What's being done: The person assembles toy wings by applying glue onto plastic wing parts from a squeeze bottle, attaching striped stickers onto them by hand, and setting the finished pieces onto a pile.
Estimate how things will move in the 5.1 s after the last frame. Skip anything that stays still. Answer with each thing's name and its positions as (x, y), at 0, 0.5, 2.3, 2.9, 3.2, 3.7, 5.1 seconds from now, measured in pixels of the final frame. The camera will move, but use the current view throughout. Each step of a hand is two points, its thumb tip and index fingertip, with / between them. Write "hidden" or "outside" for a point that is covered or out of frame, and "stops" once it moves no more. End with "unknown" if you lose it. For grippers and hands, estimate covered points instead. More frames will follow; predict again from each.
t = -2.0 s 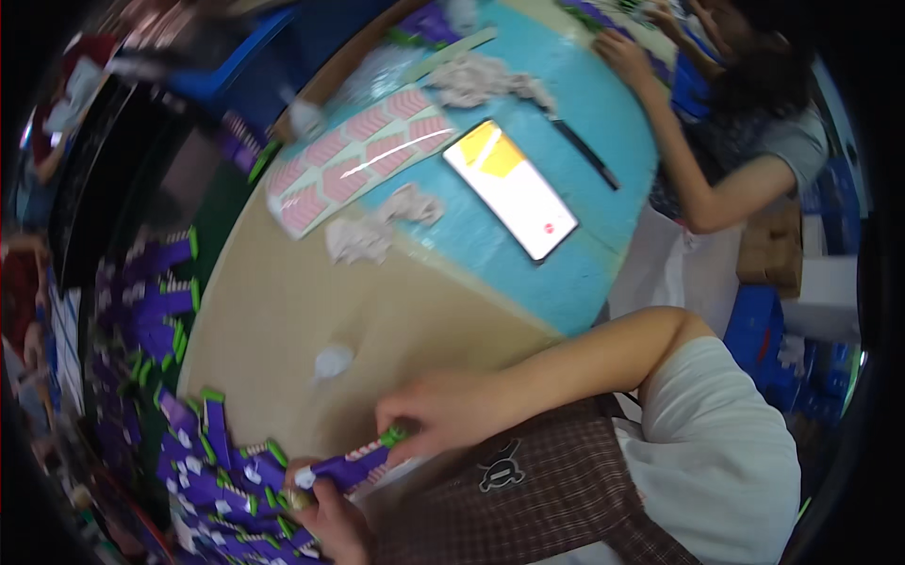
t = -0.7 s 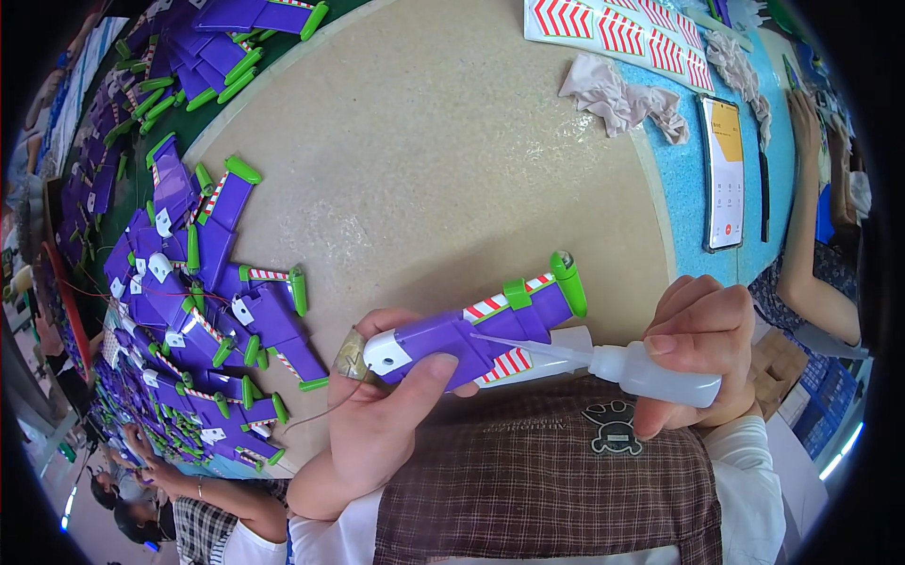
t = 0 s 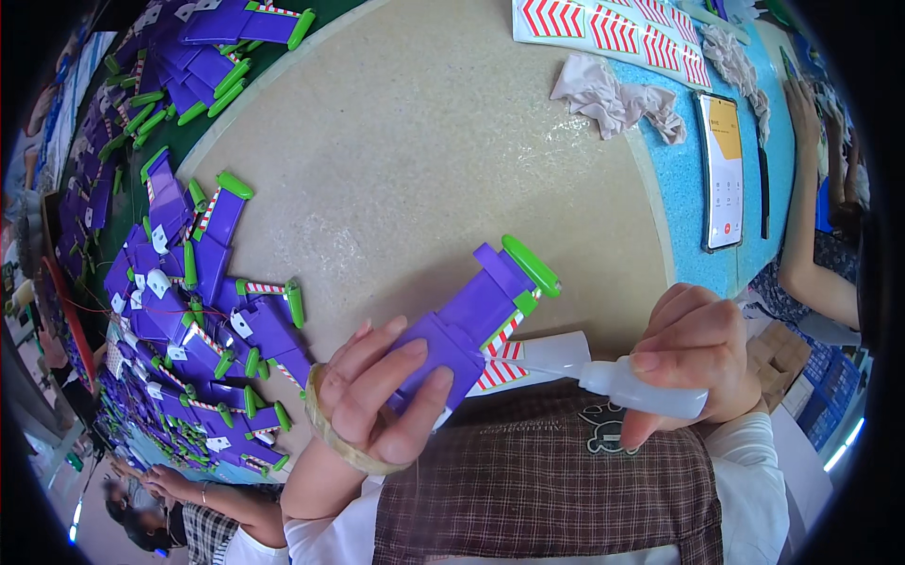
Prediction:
white squeeze glue bottle: (643, 388) (519, 158) (519, 158) (519, 158) (519, 158) (519, 158) (591, 226)
purple and green toy wing: (464, 325) (468, 331) (515, 408) (454, 358) (429, 379) hidden hidden
red and white striped sticker: (501, 367) (501, 367) (523, 369) (507, 354) (464, 393) hidden hidden
left hand: (433, 376)/(446, 379) (430, 327)/(434, 312) (531, 419)/(517, 356) (449, 367)/(439, 303) (482, 408)/(420, 313) outside (384, 326)/(380, 300)
right hand: (613, 442)/(641, 361) (571, 292)/(599, 216) (547, 356)/(542, 345) (519, 404)/(535, 375) (493, 365)/(485, 352) (507, 382)/(483, 379) (579, 253)/(575, 192)

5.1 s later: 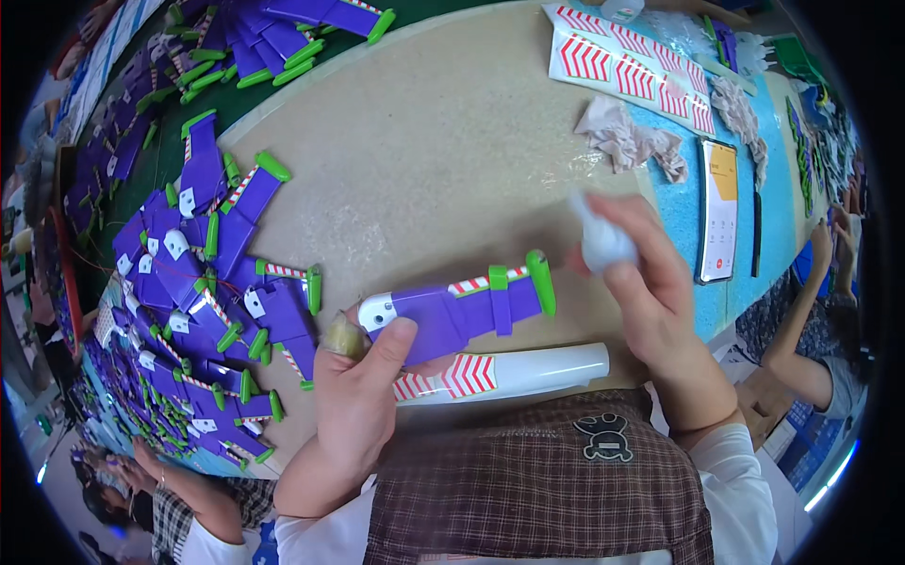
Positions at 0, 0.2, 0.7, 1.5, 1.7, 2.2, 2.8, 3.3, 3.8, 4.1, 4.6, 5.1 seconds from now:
white squeeze glue bottle: (604, 243) (650, 357) (629, 365) (611, 221) (576, 196) stops
purple and green toy wing: (452, 311) (465, 325) (471, 327) (466, 309) (466, 320) (498, 356) (455, 328) (520, 411) (520, 412) (509, 398) (439, 361) outside
red and white striped sticker: (470, 374) (470, 374) (470, 374) (470, 374) (470, 374) (470, 374) (470, 374) (569, 355) (533, 372) (503, 348) (471, 382) outside
white sticker backing strip: (495, 373) (495, 373) (495, 373) (495, 373) (495, 373) (495, 373) (485, 369) (528, 369) stops
left hand: (402, 321)/(399, 298) (426, 342)/(414, 312) (431, 339)/(417, 316) (440, 333)/(427, 307) (418, 313)/(424, 300) (493, 354)/(478, 321) (404, 336)/(401, 295) (513, 410)/(507, 357) (534, 420)/(526, 366) (460, 371)/(467, 337) (460, 386)/(416, 296) outside
right hand: (590, 268)/(590, 215) (606, 408)/(643, 326) (591, 419)/(625, 339) (592, 252)/(619, 206) (578, 283)/(610, 213) (522, 399)/(525, 330) (521, 367)/(499, 340) (593, 348)/(591, 335) (555, 366)/(553, 349) (573, 397)/(569, 339) (490, 382)/(484, 365) (478, 372)/(475, 357)

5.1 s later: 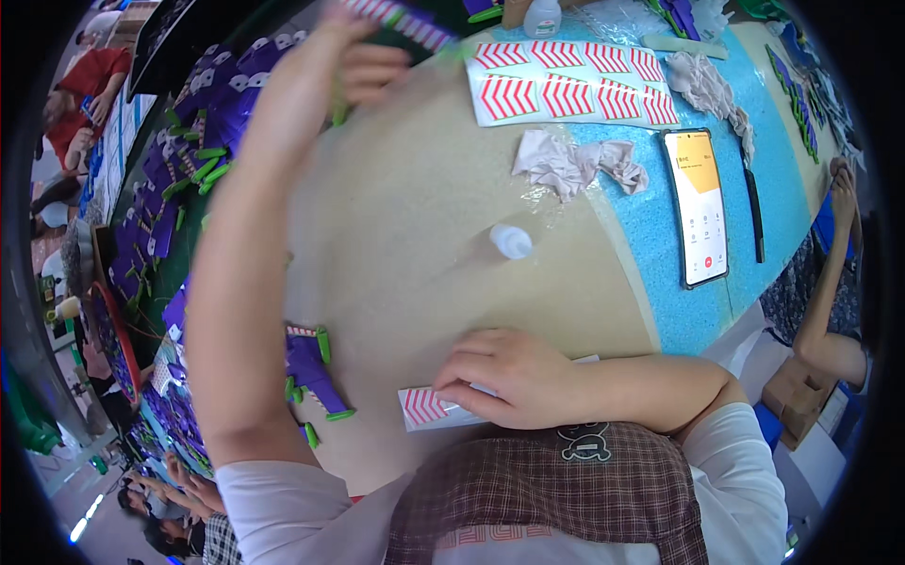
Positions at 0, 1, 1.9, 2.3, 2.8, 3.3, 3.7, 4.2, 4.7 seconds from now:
white squeeze glue bottle: (512, 242) (512, 242) (581, 376) (570, 391) (569, 403) (532, 264) (516, 267) stops
purple and green toy wing: hidden (413, 388) (445, 363) (452, 369) (462, 361) (452, 355) (474, 381) (398, 403) (364, 379)
red and white striped sticker: (424, 405) (424, 405) (424, 405) (424, 405) (424, 405) (424, 405) (430, 403) (437, 399) (444, 396)
left hand: (318, 39)/(364, 40) (379, 380)/(377, 367) (411, 373)/(412, 353) (418, 380)/(419, 358) (440, 400)/(436, 396) (421, 359)/(418, 344) (441, 374)/(450, 367) (384, 410)/(357, 378) (328, 387)/(329, 356)
right hand: (455, 395)/(451, 383) (520, 336)/(536, 300) (562, 415)/(585, 345) (557, 437)/(571, 368) (559, 451)/(573, 385) (541, 285)/(553, 235) (516, 406)/(499, 354) (488, 518)/(467, 519) (473, 400)/(457, 387)

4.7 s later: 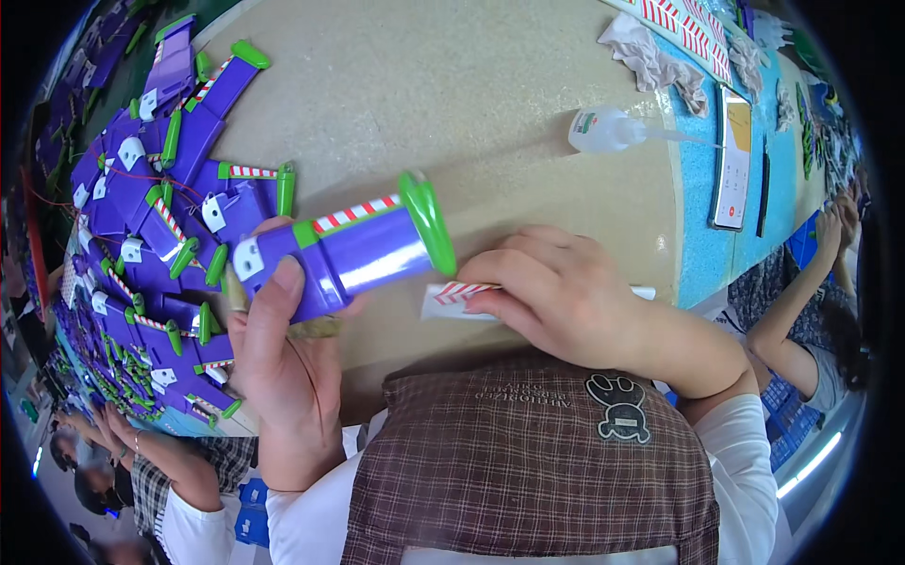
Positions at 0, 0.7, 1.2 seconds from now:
purple and green toy wing: (344, 254) (534, 360) (534, 351)
red and white striped sticker: (461, 292) (565, 303) (583, 309)
left hand: (283, 263)/(287, 216) (548, 372)/(536, 297) (548, 367)/(546, 297)
right hand: (491, 305)/(478, 281) (588, 293)/(589, 274) (594, 294)/(601, 281)

